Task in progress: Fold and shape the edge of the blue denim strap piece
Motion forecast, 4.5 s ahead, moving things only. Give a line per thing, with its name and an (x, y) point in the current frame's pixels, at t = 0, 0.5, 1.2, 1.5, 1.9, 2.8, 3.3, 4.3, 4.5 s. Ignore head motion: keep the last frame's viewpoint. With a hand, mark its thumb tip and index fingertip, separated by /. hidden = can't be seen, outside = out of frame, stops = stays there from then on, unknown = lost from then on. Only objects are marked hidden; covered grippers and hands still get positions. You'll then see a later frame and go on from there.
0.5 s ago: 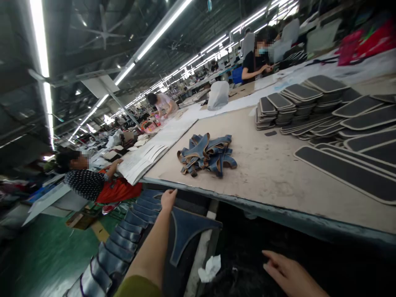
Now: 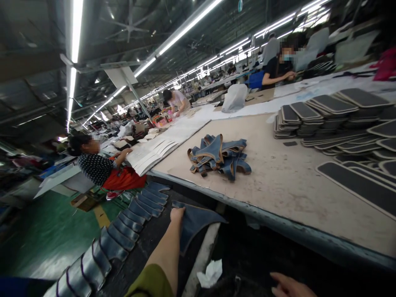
blue denim strap piece with tan lining: (188, 222) (186, 216) (284, 262) (281, 260) (284, 265) (286, 271) (287, 273) (277, 261) (279, 262)

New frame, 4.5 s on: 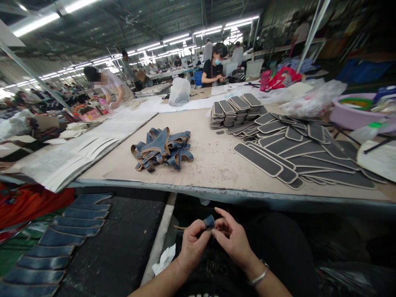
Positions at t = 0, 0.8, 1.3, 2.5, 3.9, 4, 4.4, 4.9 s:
blue denim strap piece with tan lining: (209, 223) (212, 222) (207, 225) (211, 228) (213, 230) (215, 230) (215, 229) (221, 210)
left hand: (210, 230)/(212, 235) (214, 229)/(213, 232) (206, 222)/(204, 226) (209, 223)/(206, 231) (212, 226)/(211, 227) (212, 229)/(216, 224) (207, 245)/(205, 252) unknown
right hand: (214, 230)/(216, 210) (219, 229)/(215, 209) (221, 215)/(218, 222) (211, 230)/(216, 245) (213, 231)/(215, 243) (214, 231)/(213, 241) (224, 215)/(217, 233) (224, 213)/(213, 217)

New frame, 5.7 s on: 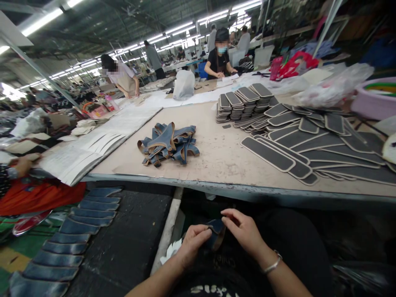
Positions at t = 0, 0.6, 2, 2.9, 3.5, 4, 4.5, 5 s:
blue denim strap piece with tan lining: (216, 231) (218, 223) (212, 217) (214, 220) (214, 222) (214, 222) (214, 223) (209, 222)
left hand: (210, 231)/(214, 242) (217, 229)/(214, 240) (211, 222)/(212, 225) (218, 225)/(214, 227) (214, 224)/(210, 233) (215, 231)/(214, 236) (213, 229)/(212, 234) (208, 220)/(206, 232)
right hand: (223, 219)/(221, 217) (223, 230)/(219, 235) (217, 226)/(219, 209) (223, 228)/(219, 206) (220, 227)/(216, 210) (220, 227)/(216, 210) (220, 225)/(216, 210) (221, 216)/(217, 211)

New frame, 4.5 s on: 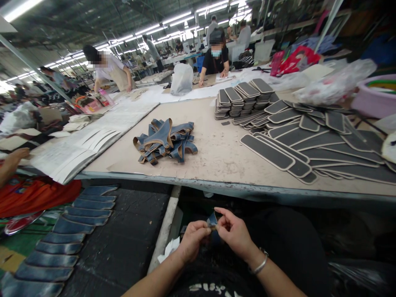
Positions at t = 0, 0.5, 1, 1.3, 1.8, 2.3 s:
left hand: (212, 229)/(211, 234) (206, 221)/(205, 232) (208, 223)/(202, 235) (207, 222)/(204, 233) (211, 225)/(204, 237) (214, 226)/(210, 233)
right hand: (218, 225)/(215, 210) (220, 216)/(215, 211) (213, 227)/(222, 239) (215, 224)/(216, 237) (212, 228)/(212, 234) (216, 225)/(217, 233)

